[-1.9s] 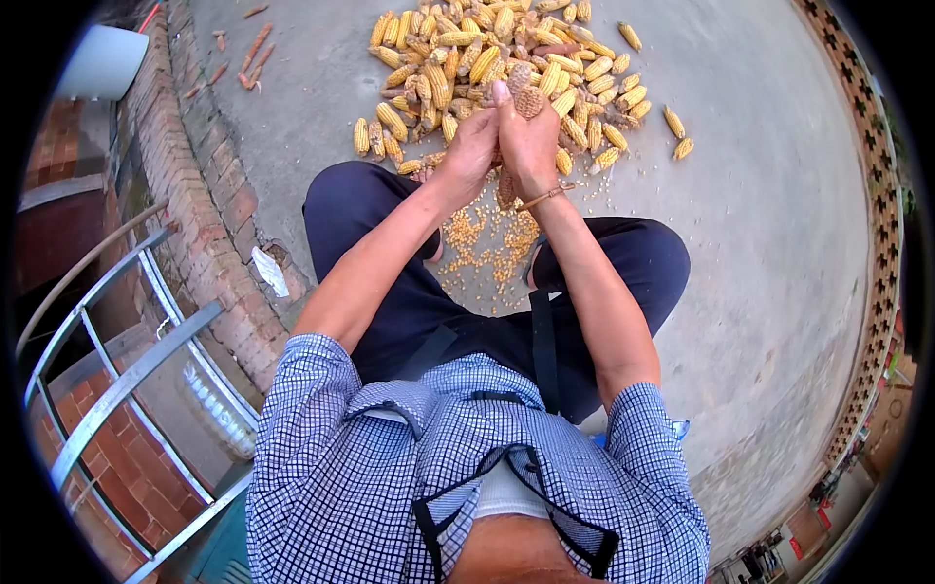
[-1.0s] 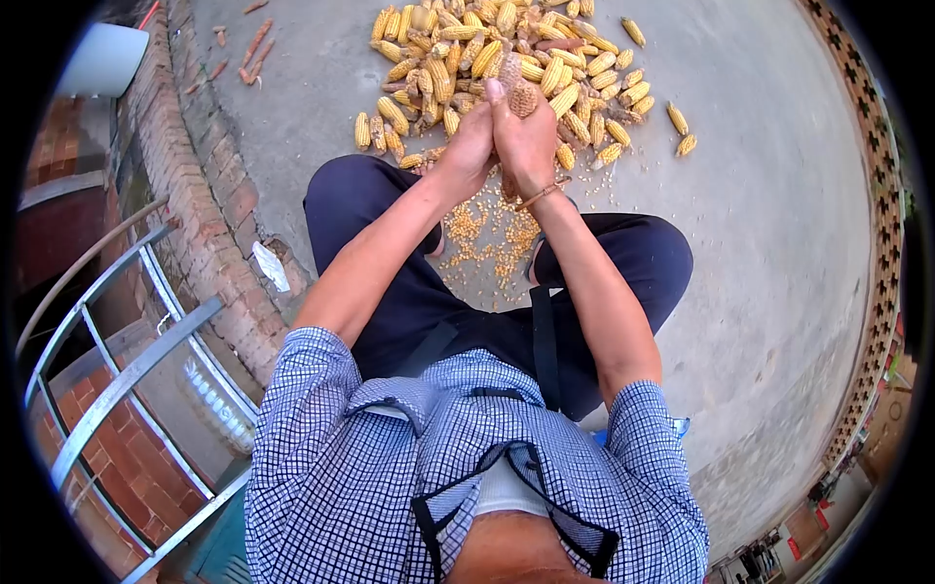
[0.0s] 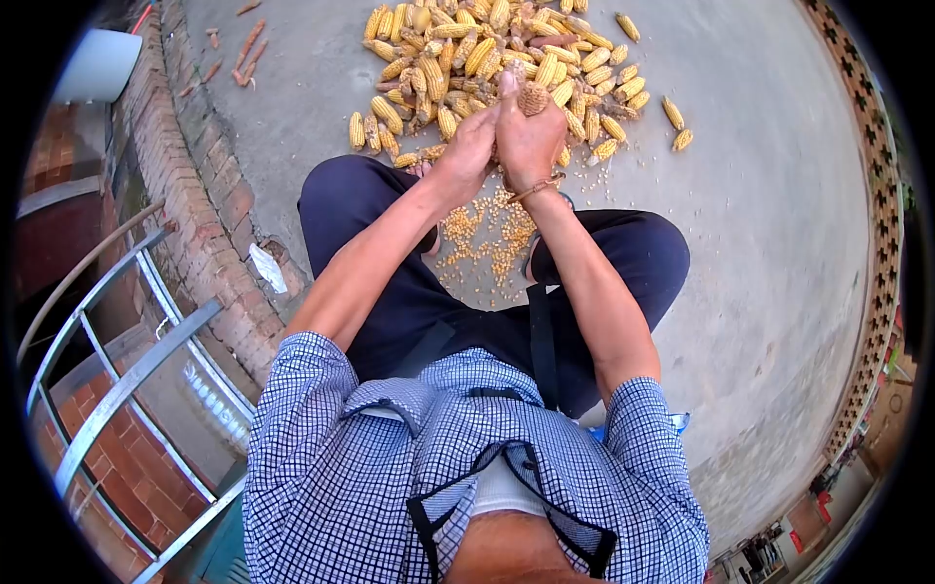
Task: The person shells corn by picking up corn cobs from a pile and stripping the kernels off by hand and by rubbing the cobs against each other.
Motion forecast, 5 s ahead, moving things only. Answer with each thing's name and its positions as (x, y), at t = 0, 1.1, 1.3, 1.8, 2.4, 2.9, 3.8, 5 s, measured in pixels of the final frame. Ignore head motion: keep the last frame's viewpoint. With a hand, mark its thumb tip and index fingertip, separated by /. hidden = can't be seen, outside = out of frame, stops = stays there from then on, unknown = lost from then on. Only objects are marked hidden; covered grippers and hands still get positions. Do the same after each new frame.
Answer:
bare reddish-brown corn cob: (530, 105) (515, 130) (517, 128) (519, 132) (524, 141) (556, 122) (540, 123) (566, 119)
mostly shelled corn cob: (510, 88) (468, 82) (462, 79) (454, 65) (464, 59) (491, 80) (490, 97) (532, 124)
left hand: (505, 107)/(529, 109) (459, 70)/(492, 74) (452, 69)/(486, 78) (439, 58)/(483, 65) (449, 64)/(464, 44) (465, 99)/(458, 73) (494, 117)/(486, 86) (533, 146)/(519, 122)
right hand: (507, 81)/(516, 96) (519, 61)/(494, 64) (523, 63)/(494, 63) (530, 65)/(509, 70) (524, 85)/(501, 84) (567, 69)/(537, 65) (545, 69)/(526, 74) (557, 65)/(545, 85)

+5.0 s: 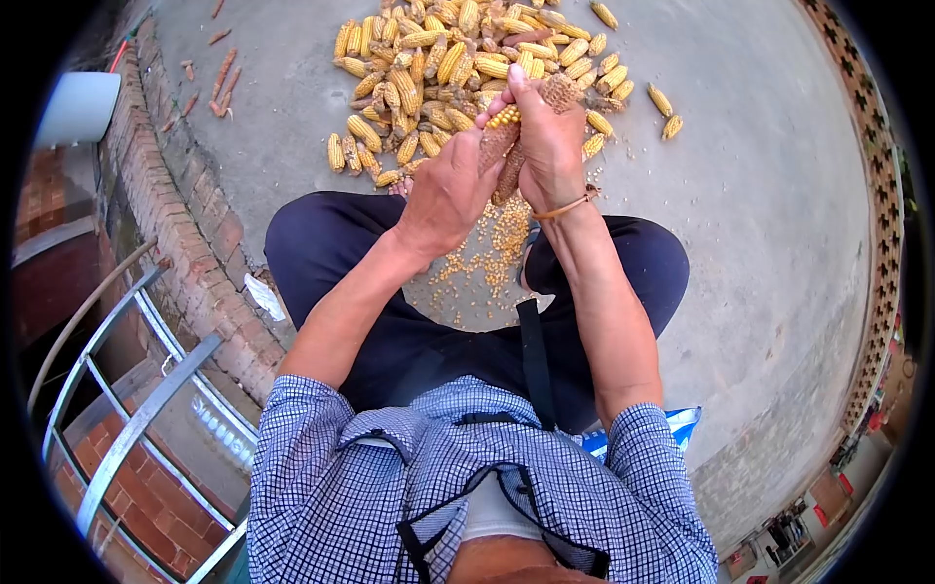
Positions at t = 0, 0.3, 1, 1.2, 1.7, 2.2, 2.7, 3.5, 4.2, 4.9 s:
bare reddish-brown corn cob: (532, 131) (558, 103) (527, 130) (525, 130) (544, 107) (555, 95) (507, 125) (536, 107) (534, 122) (532, 117)
mostly shelled corn cob: (497, 140) (497, 138) (474, 135) (476, 135) (492, 137) (489, 138) (469, 106) (485, 127) (481, 122) (467, 109)
left hand: (500, 165)/(482, 140) (508, 156)/(504, 158) (471, 124)/(493, 143) (470, 126)/(494, 143) (504, 149)/(486, 151) (478, 134)/(504, 161) (455, 112)/(476, 127) (488, 138)/(490, 150) (462, 116)/(498, 146) (469, 130)/(455, 120)
right hand: (516, 70)/(505, 95) (525, 67)/(516, 93) (533, 56)/(515, 84) (526, 62)/(512, 79) (510, 75)/(501, 94) (532, 55)/(514, 83) (489, 72)/(488, 66) (500, 69)/(496, 86) (540, 54)/(515, 67) (493, 86)/(489, 78)

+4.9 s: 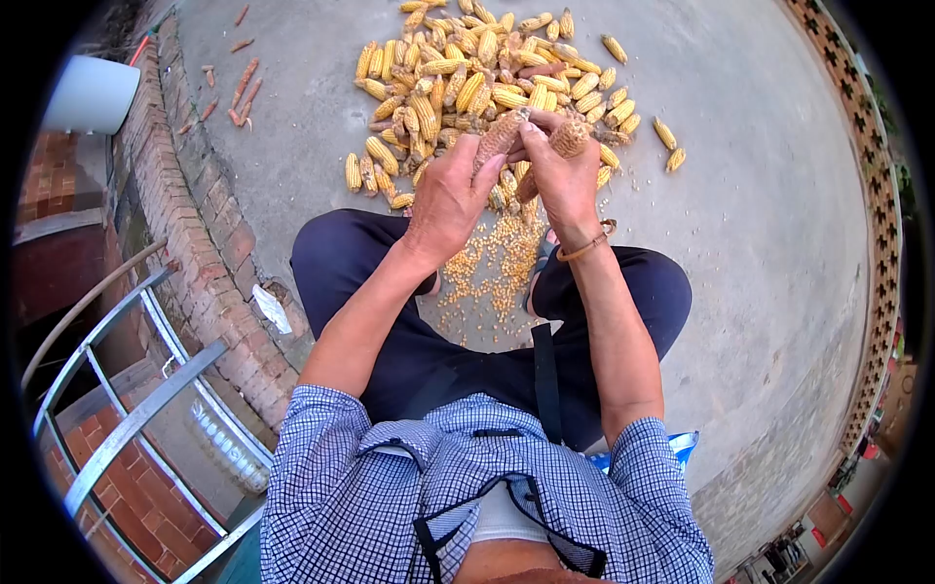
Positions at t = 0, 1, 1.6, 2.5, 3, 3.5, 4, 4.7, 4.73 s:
bare reddish-brown corn cob: (555, 152) (544, 169) (544, 176) (558, 169) (554, 167) (560, 171) (546, 165) (554, 168) (553, 169)
mostly shelled corn cob: (497, 142) (498, 167) (486, 169) (503, 145) (495, 154) (489, 174) (503, 157) (489, 166) (487, 166)
left hand: (498, 161)/(485, 150) (495, 161)/(499, 187) (464, 138)/(504, 170) (490, 169)/(502, 152) (494, 166)/(505, 146) (476, 155)/(517, 168) (502, 174)/(498, 151) (477, 147)/(515, 161) (478, 148)/(514, 161)
right hand: (523, 123)/(518, 114) (514, 134)/(511, 127) (535, 125)/(517, 118) (547, 124)/(540, 114) (529, 133)/(521, 130) (532, 140)/(524, 136) (519, 126)/(518, 141) (549, 122)/(529, 123) (545, 122)/(527, 122)

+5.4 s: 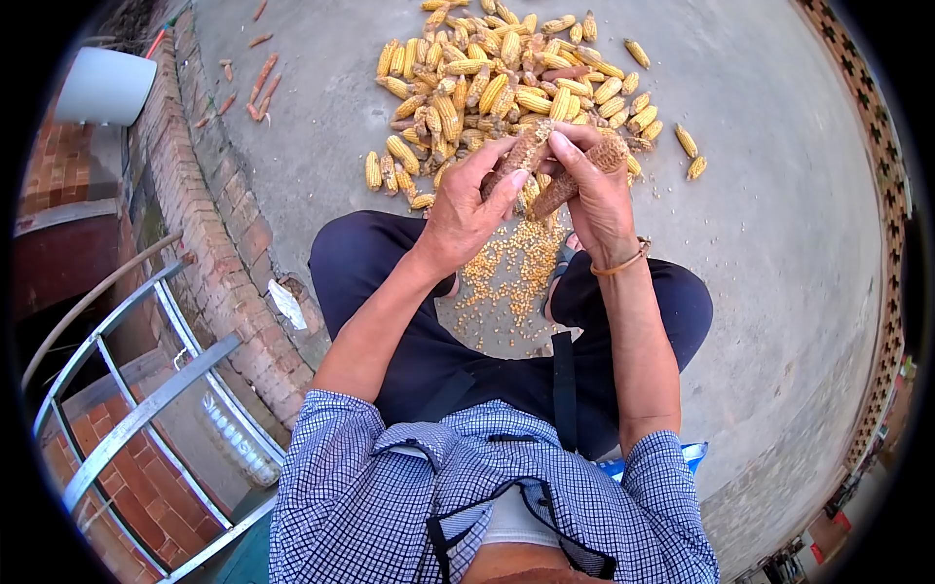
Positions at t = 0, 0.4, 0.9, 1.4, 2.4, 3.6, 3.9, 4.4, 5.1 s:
bare reddish-brown corn cob: (574, 180) (569, 181) (567, 176) (590, 170) (569, 180) (553, 174) (548, 174) (539, 178) (539, 183)
mostly shelled corn cob: (516, 161) (512, 163) (493, 165) (349, 171) hidden (380, 240) stops
small yellow corn ear: (373, 171) (373, 171) (373, 171) (373, 171) (373, 171) (373, 171) (373, 171) (352, 170) (350, 170)
left hand: (522, 179)/(525, 149) (521, 177)/(516, 145) (511, 163)/(500, 157) (351, 166)/(352, 176) (306, 151)/(297, 140) (410, 228)/(401, 217) (423, 215)/(417, 204) (403, 220)/(400, 215) (406, 248)/(402, 240)
right hand: (559, 139)/(548, 128) (550, 142)/(546, 131) (531, 146)/(528, 144) (549, 137)/(553, 131) (534, 145)/(537, 140) (523, 152)/(529, 142) (517, 155)/(523, 144) (509, 159)/(514, 149) (508, 160)/(514, 148)

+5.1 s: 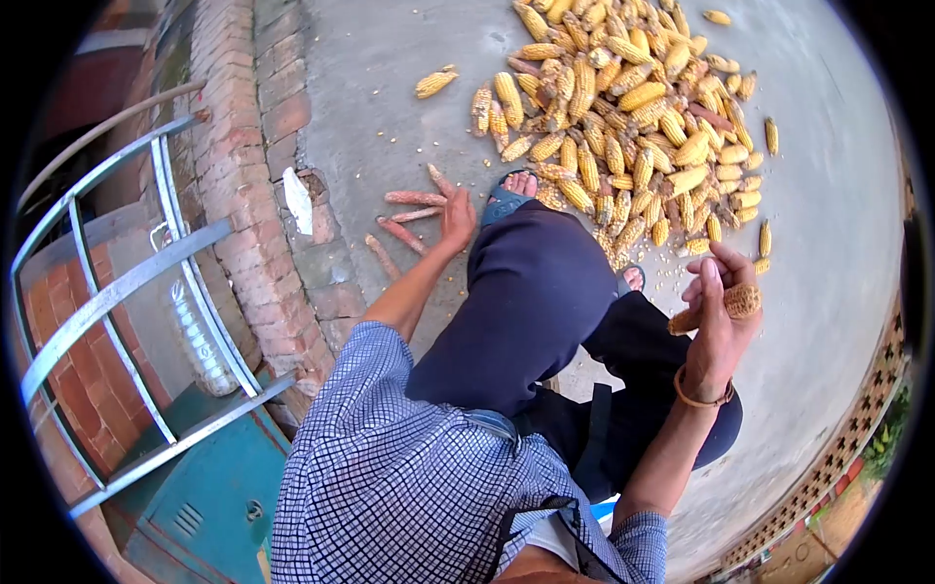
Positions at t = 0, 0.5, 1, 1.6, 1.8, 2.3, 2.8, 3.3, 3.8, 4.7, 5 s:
bare reddish-brown corn cob: (719, 308) (737, 315) (745, 310) (751, 311) (751, 307) (761, 309) (767, 322) (761, 314) (764, 325) (761, 327) (750, 324)
large yellow corn ear: (576, 194) (576, 194) (574, 200) (577, 189) (618, 157) (779, 186) (755, 267) (733, 257) (719, 274) (723, 284) (703, 276)
left hand: (468, 205)/(468, 193) (555, 179)/(556, 173) (557, 206)/(554, 200) (570, 200)/(567, 194) (603, 172)/(606, 159) (808, 226)/(806, 168) (782, 254)/(801, 285) (758, 236)/(782, 281) (742, 254)/(747, 286) (749, 291)/(739, 283) (721, 311)/(709, 282)
right hand: (707, 263)/(712, 244) (719, 270)/(725, 253) (730, 268)/(732, 251) (738, 264)/(744, 249) (749, 269)/(756, 251) (762, 271)/(762, 253) (783, 284)/(774, 262) (776, 273)/(766, 252) (795, 293)/(786, 256) (792, 293)/(781, 261) (766, 287)/(765, 263)

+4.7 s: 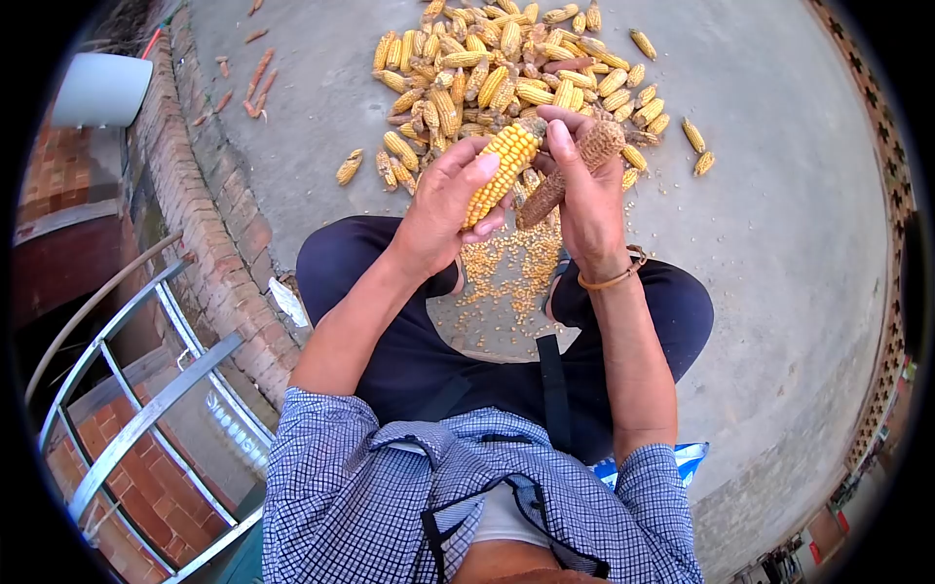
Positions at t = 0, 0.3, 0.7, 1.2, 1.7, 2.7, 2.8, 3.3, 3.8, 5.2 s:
bare reddish-brown corn cob: (567, 175) (558, 181) (587, 178) (575, 190) (587, 174) (564, 190) (579, 180) (567, 190) (574, 174) (576, 168)
large yellow corn ear: (500, 169) (507, 179) (533, 193) (531, 180) (535, 193) (527, 174) stops
left hand: (492, 154)/(510, 158) (528, 191)/(513, 179) (546, 215)/(522, 178) (548, 195)/(536, 179) (548, 209)/(550, 170) (536, 178)/(532, 167) (546, 188)/(541, 167) (528, 171)/(542, 173) (535, 185)/(533, 167) (542, 181)/(529, 168)
right hand: (554, 124)/(545, 113) (530, 140)/(530, 127) (567, 129)/(561, 135) (556, 133)/(548, 137) (565, 129)/(558, 141) (547, 135)/(544, 130) (559, 134)/(553, 139) (557, 123)/(542, 129) (556, 137)/(551, 143) (551, 130)/(541, 137)

